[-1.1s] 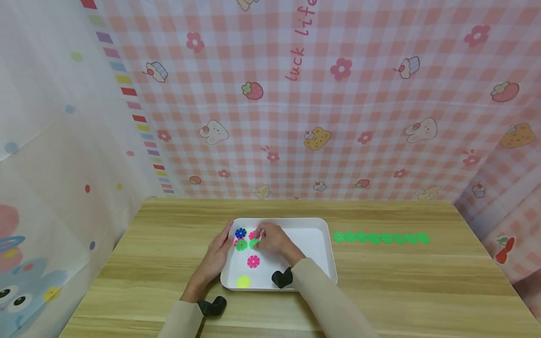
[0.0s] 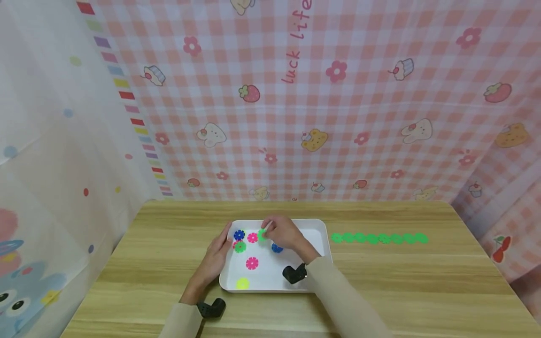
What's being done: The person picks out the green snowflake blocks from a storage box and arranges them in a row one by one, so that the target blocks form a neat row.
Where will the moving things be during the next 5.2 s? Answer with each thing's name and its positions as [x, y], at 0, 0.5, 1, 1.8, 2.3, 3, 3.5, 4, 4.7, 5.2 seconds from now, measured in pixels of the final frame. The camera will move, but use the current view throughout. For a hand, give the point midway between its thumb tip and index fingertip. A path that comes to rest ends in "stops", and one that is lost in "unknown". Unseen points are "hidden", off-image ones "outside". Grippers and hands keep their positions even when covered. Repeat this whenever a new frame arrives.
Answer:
green snowflake block: [263, 235] [282, 223] [321, 218] [403, 220] [427, 232] [434, 236] stops
right hand: [261, 230] [281, 218] [319, 213] [397, 215] [418, 226] [428, 232] [429, 231] [430, 231] [397, 215] [352, 209]

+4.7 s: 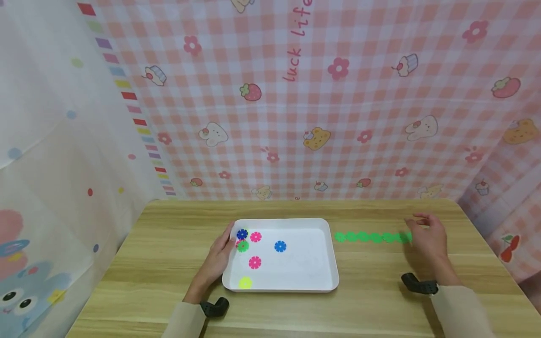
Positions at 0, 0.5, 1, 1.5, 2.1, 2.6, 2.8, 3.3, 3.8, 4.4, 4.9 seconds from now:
green snowflake block: [243, 246] [243, 246] [243, 246] [243, 246] [243, 246] [243, 247] [243, 247] [244, 247] [249, 246] [266, 234] [290, 227]
right hand: [402, 214] [355, 208] [297, 222] [250, 241] [244, 242] [243, 243] [244, 243] [245, 244] [248, 241] [266, 229] [289, 223]

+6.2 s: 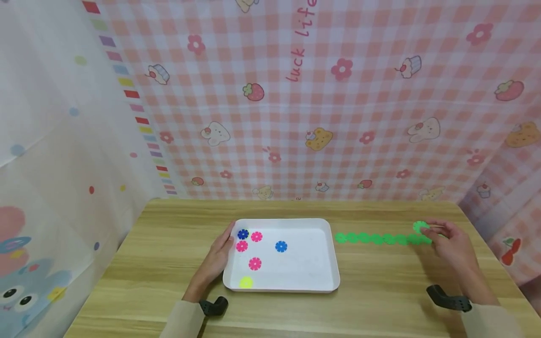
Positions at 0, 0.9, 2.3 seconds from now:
green snowflake block: [420, 227] [455, 238] [451, 238]
right hand: [411, 222] [448, 233] [450, 236]

